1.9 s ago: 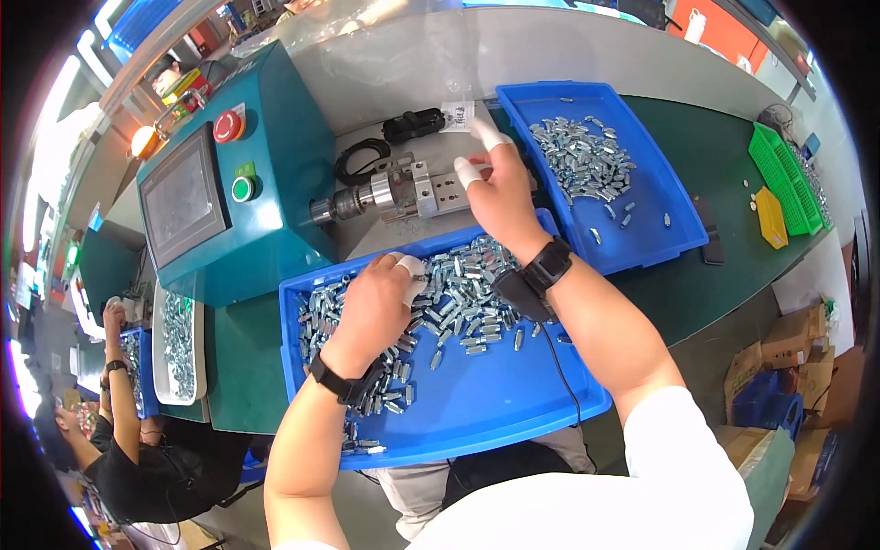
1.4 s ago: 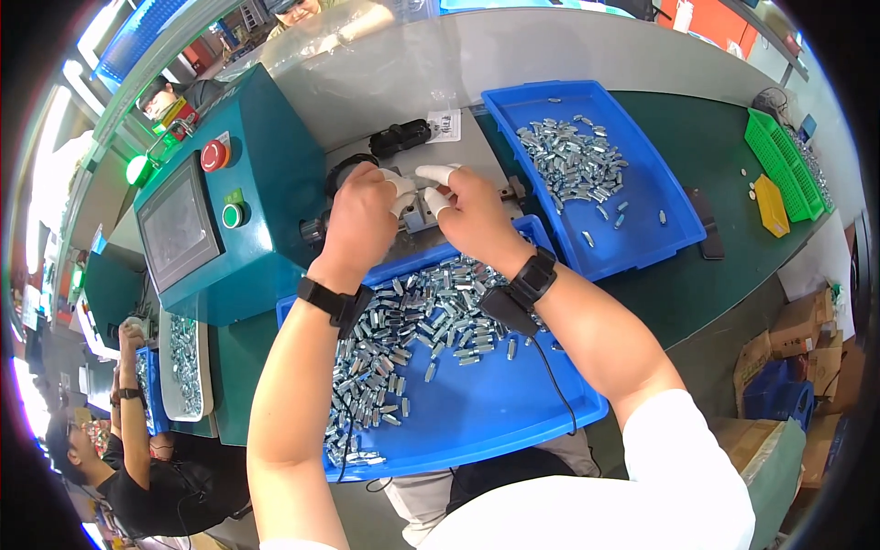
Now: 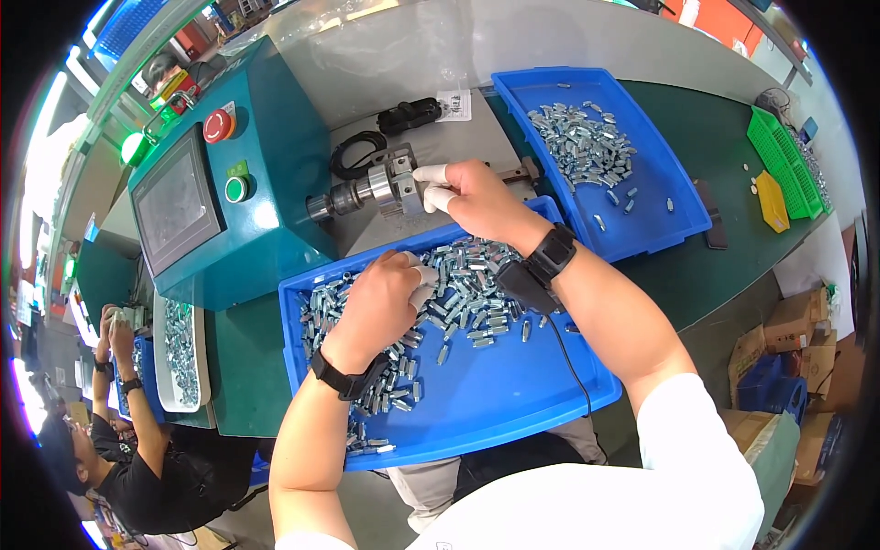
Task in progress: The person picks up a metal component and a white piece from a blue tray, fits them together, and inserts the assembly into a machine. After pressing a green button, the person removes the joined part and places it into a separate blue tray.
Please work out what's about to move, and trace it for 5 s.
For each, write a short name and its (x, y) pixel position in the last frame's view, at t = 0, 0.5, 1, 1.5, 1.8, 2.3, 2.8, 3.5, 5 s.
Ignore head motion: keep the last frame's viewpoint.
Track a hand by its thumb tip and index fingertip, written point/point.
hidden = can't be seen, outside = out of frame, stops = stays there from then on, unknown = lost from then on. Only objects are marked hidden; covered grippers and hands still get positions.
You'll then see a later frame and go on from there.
metal sliding fixture block: (414, 184) (411, 183) (411, 184) (410, 183) (414, 179) (438, 182) (438, 182) (429, 177) (412, 183)
small silver metal part: hidden hidden hidden hidden hidden hidden (413, 270) (413, 161) hidden
left hand: (420, 292)/(432, 278) (421, 291)/(432, 279) (421, 293)/(433, 278) (421, 292)/(433, 278) (419, 295)/(434, 281) (423, 294)/(433, 280) (419, 278)/(426, 261) (376, 189)/(395, 175) (448, 313)/(453, 297)
right hand: (429, 196)/(411, 176) (427, 194)/(410, 178) (425, 196)/(411, 178) (418, 194)/(406, 172) (422, 202)/(409, 169) (495, 133)/(507, 106) (453, 166)/(449, 139) (438, 178)/(429, 153) (434, 199)/(415, 177)

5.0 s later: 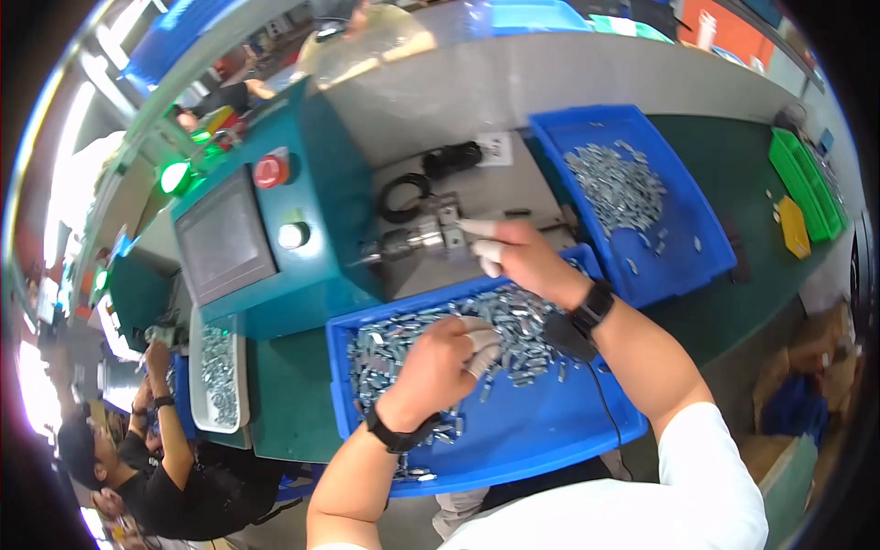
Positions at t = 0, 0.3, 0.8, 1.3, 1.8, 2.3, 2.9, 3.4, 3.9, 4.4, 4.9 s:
metal sliding fixture block: (461, 230) (460, 232) (464, 231) (486, 229) (486, 229) (486, 229) (486, 229) (486, 229) (486, 229) (476, 228) (457, 231)
small silver metal part: hidden hidden hidden hidden hidden hidden (466, 306) (453, 319) (470, 213) (467, 219) hidden
left hand: (492, 354)/(497, 338) (494, 351)/(498, 335) (486, 354)/(486, 331) (454, 361)/(445, 324) (454, 366)/(452, 330) (463, 345)/(468, 327) (463, 337)/(467, 319) (453, 331)/(463, 311) (437, 232)/(447, 226) (431, 265)/(458, 240) (466, 333)/(476, 317)
right hand: (481, 246)/(462, 223) (478, 243)/(465, 215) (472, 242)/(469, 210) (551, 175)/(564, 145) (512, 194)/(518, 158) (510, 199)/(514, 162) (491, 209)/(491, 177) (482, 212)/(481, 180) (487, 212)/(487, 178) (480, 234)/(465, 225) (468, 248)/(448, 226)

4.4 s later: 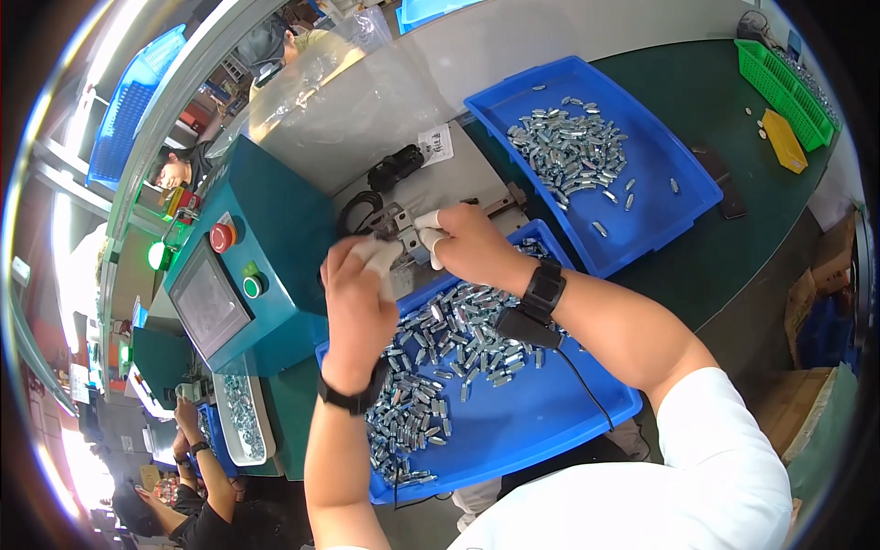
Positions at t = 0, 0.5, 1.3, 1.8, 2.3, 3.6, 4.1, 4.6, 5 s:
metal sliding fixture block: (415, 235) (400, 243) (410, 243) (409, 238) (439, 227) (407, 236) stops
left hand: (378, 283)/(396, 254) (435, 339)/(438, 321) (432, 347)/(435, 328) (429, 362)/(420, 343) (424, 365)/(419, 348) (404, 314)/(406, 295) (421, 353)/(419, 326) (422, 352)/(414, 339) (423, 352)/(419, 330)
right hand: (424, 239)/(410, 233) (413, 256)/(394, 239) (420, 243)/(405, 226) (419, 261)/(400, 234) (499, 139)/(507, 122) (418, 235)/(407, 235) (414, 252)/(397, 239) (415, 249)/(395, 242) (417, 245)/(402, 224)

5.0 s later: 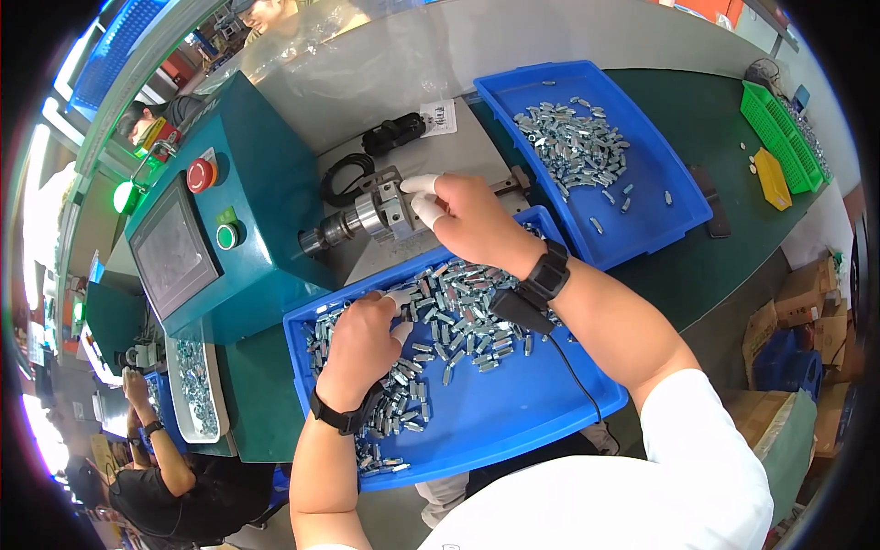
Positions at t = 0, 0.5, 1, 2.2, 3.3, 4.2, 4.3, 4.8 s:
metal sliding fixture block: (400, 208) (397, 205) (428, 202) (409, 203) (398, 208) (398, 205) (425, 201) (425, 201)
left hand: (403, 329)/(401, 305) (401, 329)/(398, 309) (396, 327)/(400, 308) (395, 291)/(402, 269) (414, 321)/(411, 304) (409, 328)/(412, 305) (410, 328)/(412, 307) (398, 307)/(401, 289)
right hand: (416, 213)/(402, 189) (416, 224)/(400, 194) (468, 149)/(482, 118) (422, 207)/(409, 203) (411, 219)/(393, 206) (415, 216)/(396, 179) (438, 174)/(439, 129) (438, 173)/(456, 127)

